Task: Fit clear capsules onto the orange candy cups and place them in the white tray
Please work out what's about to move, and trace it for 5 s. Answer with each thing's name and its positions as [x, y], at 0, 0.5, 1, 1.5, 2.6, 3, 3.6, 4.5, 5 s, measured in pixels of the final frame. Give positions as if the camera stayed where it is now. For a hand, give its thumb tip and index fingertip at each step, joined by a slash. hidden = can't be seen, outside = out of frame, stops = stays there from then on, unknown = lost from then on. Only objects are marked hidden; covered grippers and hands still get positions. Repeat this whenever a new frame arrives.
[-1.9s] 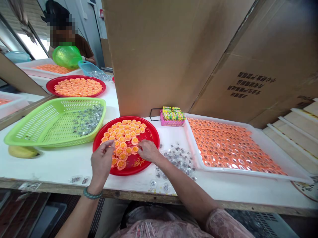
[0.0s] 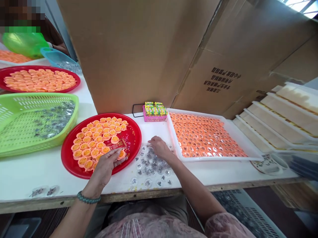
orange candy cup: [121, 154] [119, 156] [120, 157] [119, 158] [122, 159] [125, 160] [127, 160] stops
clear plastic capsule: [149, 144] [129, 156] [121, 156] [120, 156] [122, 157] [125, 159] [127, 160] stops
left hand: [121, 151]/[121, 149] [117, 155]/[119, 150] [119, 159]/[121, 151] [116, 158]/[119, 152] [123, 159]/[122, 152] [124, 161]/[125, 153] [125, 162]/[127, 154] [122, 161]/[127, 155] [126, 162]/[126, 156]
right hand: [150, 145]/[148, 145] [130, 154]/[132, 154] [120, 157]/[123, 155] [123, 160]/[120, 154] [126, 164]/[123, 154] [127, 162]/[122, 155] [129, 164]/[123, 156] stops

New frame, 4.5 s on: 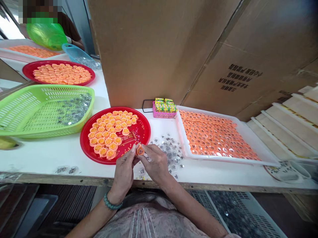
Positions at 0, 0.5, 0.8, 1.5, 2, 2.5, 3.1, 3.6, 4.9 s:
left hand: [135, 150]/[139, 145] [138, 151]/[138, 146] [137, 150]/[138, 147] [140, 151]/[139, 146] [140, 150]/[139, 144] [144, 156]/[142, 150] [145, 154]/[144, 148] [147, 157]/[147, 152] [145, 155]/[142, 145]
right hand: [140, 154]/[138, 146] [140, 155]/[136, 147] [140, 155]/[139, 146] [142, 156]/[138, 147] [142, 157]/[139, 147] [143, 159]/[139, 150] [143, 158]/[139, 151] [146, 159]/[141, 153] [147, 160]/[145, 148]

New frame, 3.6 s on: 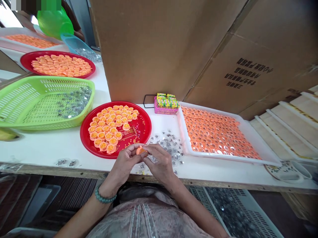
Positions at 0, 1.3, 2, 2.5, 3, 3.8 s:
orange candy cup: [141, 151] [143, 151] [151, 152] [200, 116] hidden hidden
clear plastic capsule: [141, 151] [143, 150] [151, 151] [200, 116] hidden hidden
left hand: [147, 152]/[147, 147] [145, 151]/[143, 140] [151, 155]/[143, 139] unknown
right hand: [146, 155]/[141, 149] [148, 155]/[146, 144] [152, 153]/[150, 150] [200, 112]/[200, 117] [192, 108]/[189, 108] [125, 131]/[127, 123]

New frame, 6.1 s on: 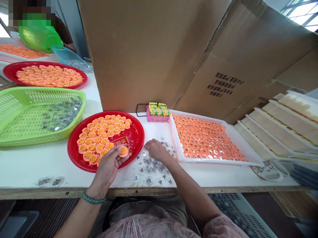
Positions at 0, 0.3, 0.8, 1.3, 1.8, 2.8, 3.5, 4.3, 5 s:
orange candy cup: [123, 151] [123, 151] [124, 153] [124, 156] [125, 158] [129, 155] [129, 155] [134, 154] [186, 124]
clear plastic capsule: hidden [146, 148] [148, 150] [136, 155] [134, 151] [130, 154] [130, 154] [134, 154] [185, 124]
left hand: [123, 148]/[123, 147] [122, 147]/[122, 146] [123, 149]/[123, 147] [125, 151]/[126, 148] [125, 152]/[128, 151] [130, 153]/[131, 149] [133, 154]/[133, 149] [137, 156]/[132, 145] [132, 167]/[137, 164]

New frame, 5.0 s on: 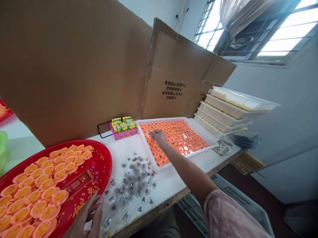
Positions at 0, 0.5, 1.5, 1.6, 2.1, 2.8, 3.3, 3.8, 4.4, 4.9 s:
orange candy cup: [60, 197] [60, 197] [68, 196] [69, 195] [74, 199] [73, 208] [76, 207] [82, 208] [82, 209] [87, 209]
clear plastic capsule: hidden hidden hidden hidden hidden hidden [120, 168] [106, 188] [93, 204] [87, 207]
left hand: [96, 214]/[103, 204] [101, 211]/[100, 200] [56, 230]/[59, 216] [46, 224]/[49, 212] [67, 198]/[72, 194] [72, 200]/[72, 202] [75, 199]/[77, 197] [79, 203]/[84, 196] [85, 211]/[87, 197] [90, 209]/[96, 195]

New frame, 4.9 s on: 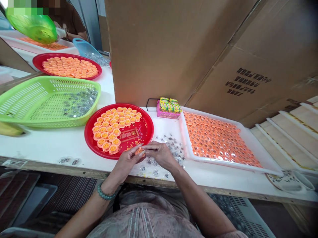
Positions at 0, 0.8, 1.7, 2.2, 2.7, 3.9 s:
orange candy cup: [140, 151] [143, 152] [150, 152] [207, 122] hidden hidden
orange candy cup: [116, 142] [116, 142] [116, 142] [116, 142] [116, 142] [124, 140]
clear plastic capsule: [141, 150] [143, 151] [150, 152] [207, 122] hidden hidden
left hand: [144, 152]/[146, 147] [149, 152]/[149, 146] [151, 155]/[140, 138] unknown
right hand: [144, 152]/[141, 148] [148, 152]/[143, 149] [150, 151]/[151, 150] [206, 118]/[206, 120] [203, 120]/[205, 120] [123, 143]/[123, 140]

